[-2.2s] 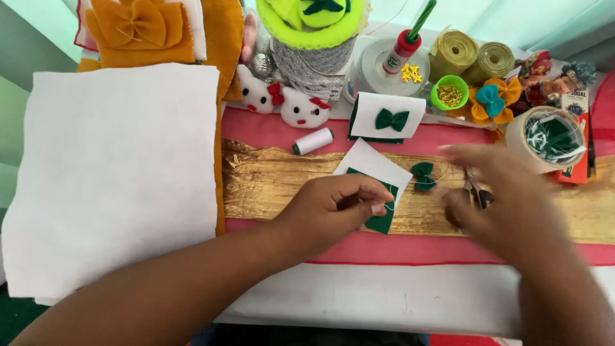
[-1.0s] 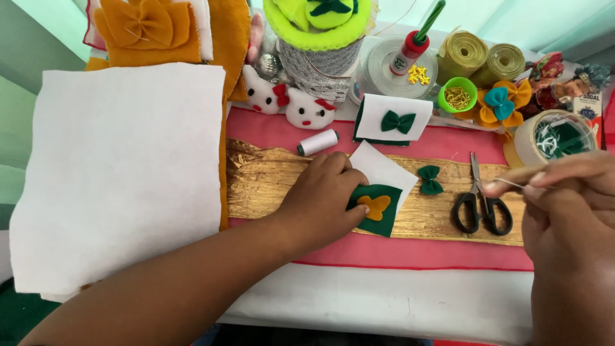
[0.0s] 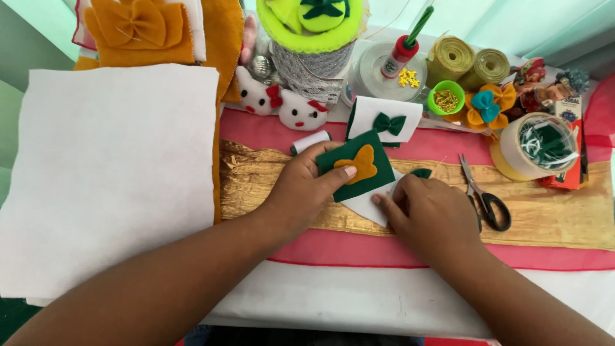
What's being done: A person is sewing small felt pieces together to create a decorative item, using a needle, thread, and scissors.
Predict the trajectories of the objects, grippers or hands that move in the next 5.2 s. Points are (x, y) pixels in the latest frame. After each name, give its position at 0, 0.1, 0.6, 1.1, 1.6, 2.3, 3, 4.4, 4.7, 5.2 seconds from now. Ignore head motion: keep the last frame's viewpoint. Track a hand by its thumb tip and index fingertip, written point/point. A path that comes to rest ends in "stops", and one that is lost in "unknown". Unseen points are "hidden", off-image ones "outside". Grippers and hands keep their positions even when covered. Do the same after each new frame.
green felt square with orange butterfly: (357, 166) (357, 169) (356, 176) (350, 168) (355, 177) (363, 182) (364, 186) (372, 187) (372, 188) (361, 196)
sewing needle with white thread: hidden hidden hidden (397, 197) (410, 186) (445, 157) (398, 177) hidden hidden hidden
left hand: (354, 172)/(355, 154) (355, 174)/(358, 155) (359, 177)/(365, 157) (348, 171)/(354, 151) (353, 178)/(360, 160) (362, 182)/(371, 166) (365, 184)/(368, 174) (370, 192)/(369, 190) (367, 194)/(367, 192) (373, 199)/(367, 194)
right hand: (382, 199)/(402, 203) (385, 199)/(401, 201) (400, 190)/(401, 182) (407, 186)/(405, 190) (415, 179)/(418, 181) (435, 174)/(433, 169) (393, 188)/(395, 170) (387, 193)/(383, 188) (387, 193)/(384, 190) (391, 192)/(387, 178)

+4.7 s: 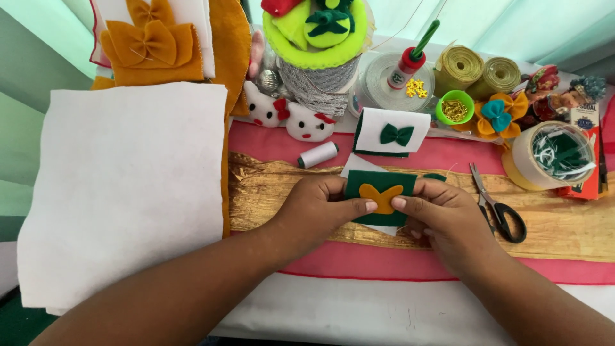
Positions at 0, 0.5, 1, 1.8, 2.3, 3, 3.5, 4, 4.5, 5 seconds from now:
green felt square with orange butterfly: (379, 198) (367, 206) (358, 194) (363, 191) (360, 199) (356, 200) (358, 207) (358, 210) (359, 212) (360, 214)
sewing needle with white thread: hidden hidden (401, 197) (387, 195) (385, 201) (393, 188) (390, 207) hidden hidden hidden
left hand: (373, 205)/(373, 202) (378, 210)/(373, 205) (370, 195)/(370, 186) (372, 193)/(376, 181) (377, 208)/(371, 191) (370, 194)/(371, 191) (370, 201)/(369, 200) (368, 205)/(370, 203) stops
right hand: (393, 204)/(390, 200) (397, 202)/(393, 187) (416, 197)/(406, 201) (400, 198)/(392, 194) (398, 202)/(389, 199) (407, 192)/(397, 189) (389, 210)/(376, 200) (392, 208)/(382, 200) (391, 211)/(382, 205) (393, 207)/(384, 201)

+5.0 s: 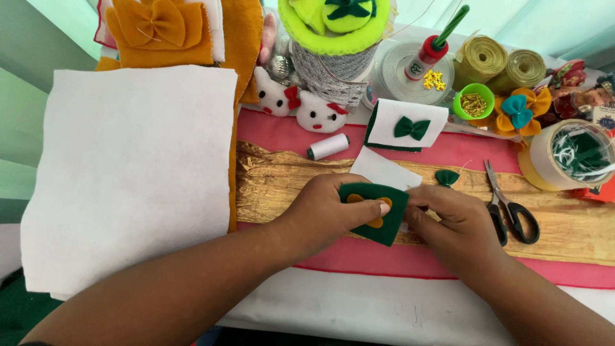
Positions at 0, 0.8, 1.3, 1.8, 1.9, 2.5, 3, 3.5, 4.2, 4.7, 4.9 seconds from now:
green felt square with orange butterfly: (372, 211) (373, 213) (368, 203) (360, 192) (380, 193) (378, 200) (368, 202) (364, 198) (367, 209) stops
sewing needle with white thread: hidden (389, 203) (522, 211) (562, 182) (568, 177) (418, 186) (444, 192) (426, 202) (390, 210) stops
left hand: (380, 209)/(384, 203) (388, 209)/(367, 215) (381, 196)/(374, 202) (374, 185)/(374, 183) (379, 190)/(379, 188) (374, 195)/(368, 199) (385, 195)/(374, 200) (380, 188)/(370, 193) (378, 202)/(365, 209) stops
right hand: (406, 205)/(398, 198) (395, 214)/(390, 200) (534, 196)/(519, 203) (517, 240)/(489, 244) outside/(571, 200) (420, 196)/(417, 177) (459, 204)/(439, 217) (443, 209)/(412, 193) (397, 220)/(412, 235) stops

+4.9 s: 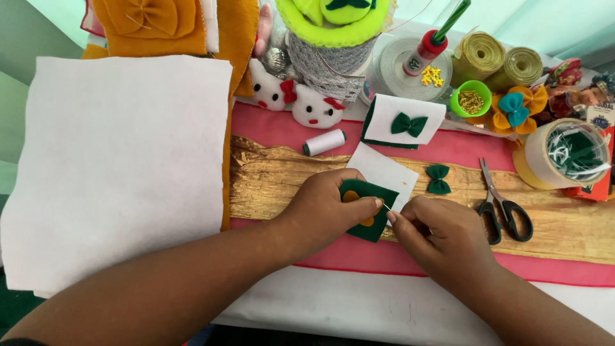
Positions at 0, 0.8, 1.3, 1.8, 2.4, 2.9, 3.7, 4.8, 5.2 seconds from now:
green felt square with orange butterfly: (366, 209) (368, 210) (369, 213) (375, 214) (384, 227) (380, 222) (376, 218) stops
sewing needle with white thread: (387, 208) (388, 208) (388, 211) (399, 216) (414, 205) (533, 133) (403, 196) hidden hidden
left hand: (379, 203)/(362, 208) (379, 204)/(363, 209) (380, 211)/(366, 215) (391, 210)/(381, 211) (397, 226)/(392, 222) (393, 219)/(386, 217) (388, 211)/(375, 213) (382, 207)/(380, 209) (383, 206)/(378, 210)
right hand: (393, 216)/(410, 233) (394, 217)/(411, 234) (392, 217)/(407, 230) (388, 235)/(418, 211) (427, 183)/(432, 188) (539, 132)/(551, 135) (416, 201)/(404, 192) (409, 210)/(398, 204) (405, 209)/(393, 205)

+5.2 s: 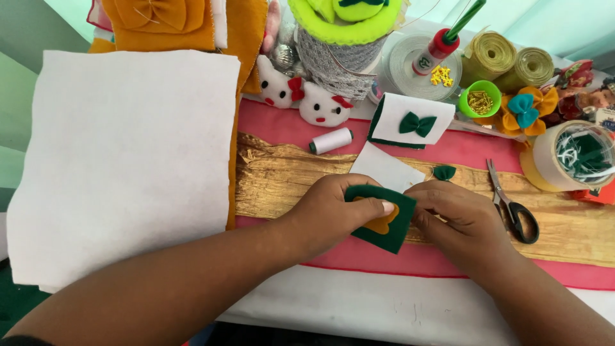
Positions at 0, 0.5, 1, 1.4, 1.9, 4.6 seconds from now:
green felt square with orange butterfly: (379, 217) (379, 217) (378, 216) (378, 216) (378, 217) (363, 197)
left hand: (389, 206)/(383, 211) (389, 205)/(379, 211) (387, 204)/(380, 210) (387, 205)/(381, 210) (387, 206)/(379, 210) (369, 187)/(360, 201)
right hand: (411, 209)/(399, 206) (412, 210)/(399, 204) (415, 206)/(401, 202) (412, 209)/(399, 203) (415, 210)/(400, 206) outside

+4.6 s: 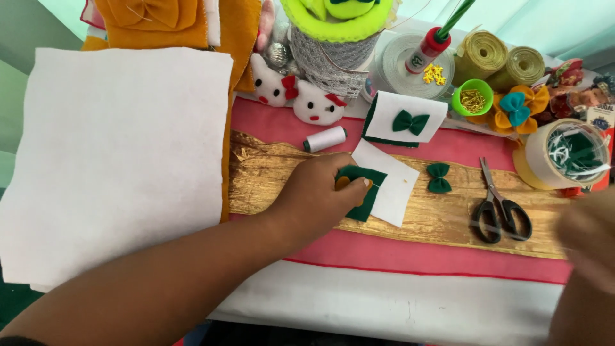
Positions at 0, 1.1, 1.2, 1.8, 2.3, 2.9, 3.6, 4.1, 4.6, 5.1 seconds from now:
green felt square with orange butterfly: (357, 191) (365, 206) (365, 205) (367, 206) (366, 207) (366, 208) (367, 204) (378, 213) (388, 233) (390, 237)
sewing needle with white thread: hidden (387, 200) (387, 200) (387, 201) (387, 202) (386, 204) (387, 199) (399, 216) (405, 207) (410, 217)
left hand: (364, 181)/(355, 195) (373, 198)/(357, 207) (373, 198)/(356, 206) (375, 199)/(359, 208) (375, 199)/(360, 208) (376, 202)/(357, 208) (378, 199)/(367, 206) (388, 209)/(382, 213) (397, 229)/(400, 223) (398, 237)/(405, 227)
right hand: outside (398, 209)/(395, 207) (399, 209)/(394, 207) (400, 210)/(394, 208) (399, 211)/(397, 209) (399, 213)/(395, 210) (389, 226)/(392, 202) (406, 227)/(409, 178) (407, 201)/(406, 205) (409, 207)/(406, 194)

